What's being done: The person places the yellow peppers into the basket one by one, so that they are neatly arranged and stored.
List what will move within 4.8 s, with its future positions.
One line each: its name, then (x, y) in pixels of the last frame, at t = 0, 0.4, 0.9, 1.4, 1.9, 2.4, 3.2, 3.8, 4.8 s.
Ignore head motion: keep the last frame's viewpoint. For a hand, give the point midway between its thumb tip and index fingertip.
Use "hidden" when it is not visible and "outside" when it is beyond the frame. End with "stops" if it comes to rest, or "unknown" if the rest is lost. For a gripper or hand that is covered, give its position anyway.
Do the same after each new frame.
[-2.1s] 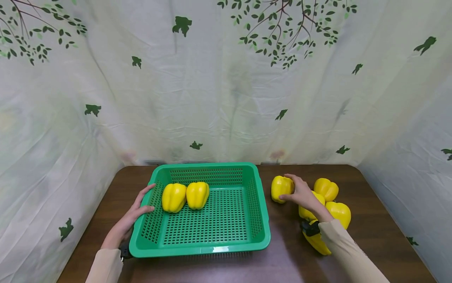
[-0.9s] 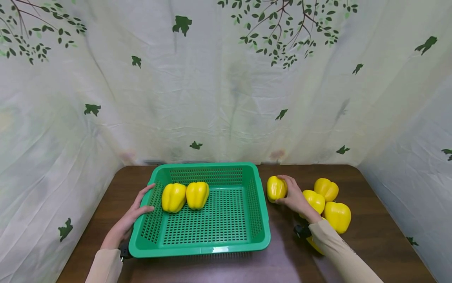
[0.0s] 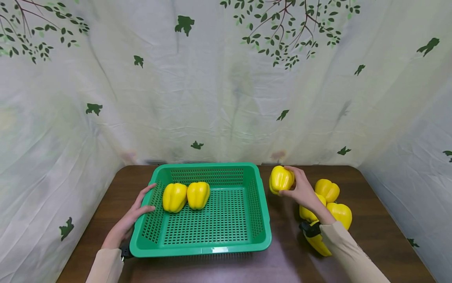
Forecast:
yellow bell pepper: (281, 180) (277, 176) (268, 175) (256, 176) (245, 176) (236, 176) (225, 184) (221, 187) (218, 192)
right hand: (276, 180) (272, 175) (263, 174) (251, 175) (240, 175) (230, 175) (219, 182) (215, 185) (212, 190)

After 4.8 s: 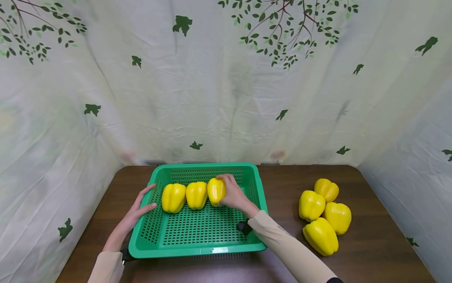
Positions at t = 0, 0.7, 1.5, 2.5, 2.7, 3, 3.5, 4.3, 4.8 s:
right hand: (211, 191) (211, 194) (215, 189) (238, 176) (245, 176) (257, 176) (271, 178) (291, 186) (297, 193)

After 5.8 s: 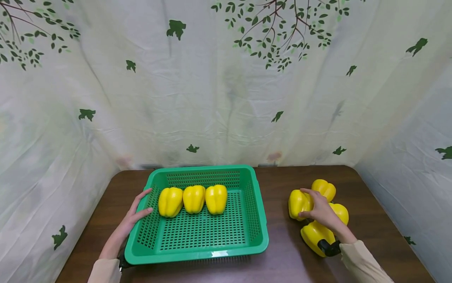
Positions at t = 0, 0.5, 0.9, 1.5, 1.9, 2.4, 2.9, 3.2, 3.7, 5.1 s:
yellow bell pepper: (301, 204) (295, 206) (293, 203) (286, 195) (276, 191) (262, 187) (241, 194) (228, 200) (208, 213) (174, 233)
right hand: (292, 202) (286, 204) (284, 201) (278, 193) (269, 189) (255, 185) (233, 190) (219, 197) (198, 211) (165, 230)

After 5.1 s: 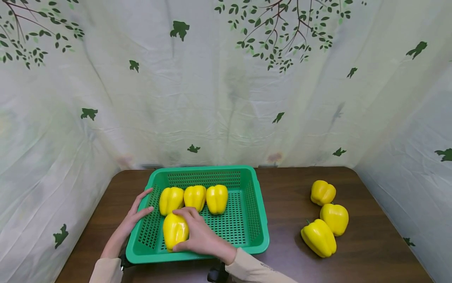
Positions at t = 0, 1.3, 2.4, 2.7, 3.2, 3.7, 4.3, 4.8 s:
yellow bell pepper: (176, 232) (164, 234) (168, 233) stops
right hand: (166, 229) (154, 231) (166, 225) (174, 217) (195, 206) (219, 199) (245, 193) (270, 191)

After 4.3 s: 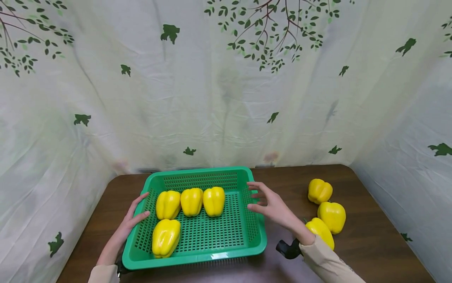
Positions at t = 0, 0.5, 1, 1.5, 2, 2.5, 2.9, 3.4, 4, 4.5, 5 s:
yellow bell pepper: (320, 233) (320, 233) (320, 233) (320, 233) (320, 233) (294, 222) (285, 216) (285, 216) (284, 216) (283, 213) (280, 204)
right hand: (241, 194) (266, 191) (282, 196) (287, 210) (291, 217) (276, 202) (268, 198) (274, 203) (275, 212) (274, 210) (272, 201)

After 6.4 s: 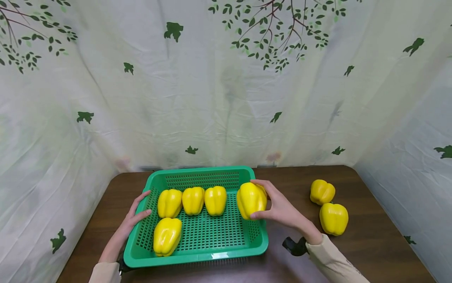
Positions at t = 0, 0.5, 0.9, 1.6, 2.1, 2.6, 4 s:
yellow bell pepper: (251, 200) (236, 212) (224, 221) (206, 229) (196, 232) stops
right hand: (244, 197) (228, 208) (214, 217) (196, 226) (185, 229) (181, 230) (201, 217)

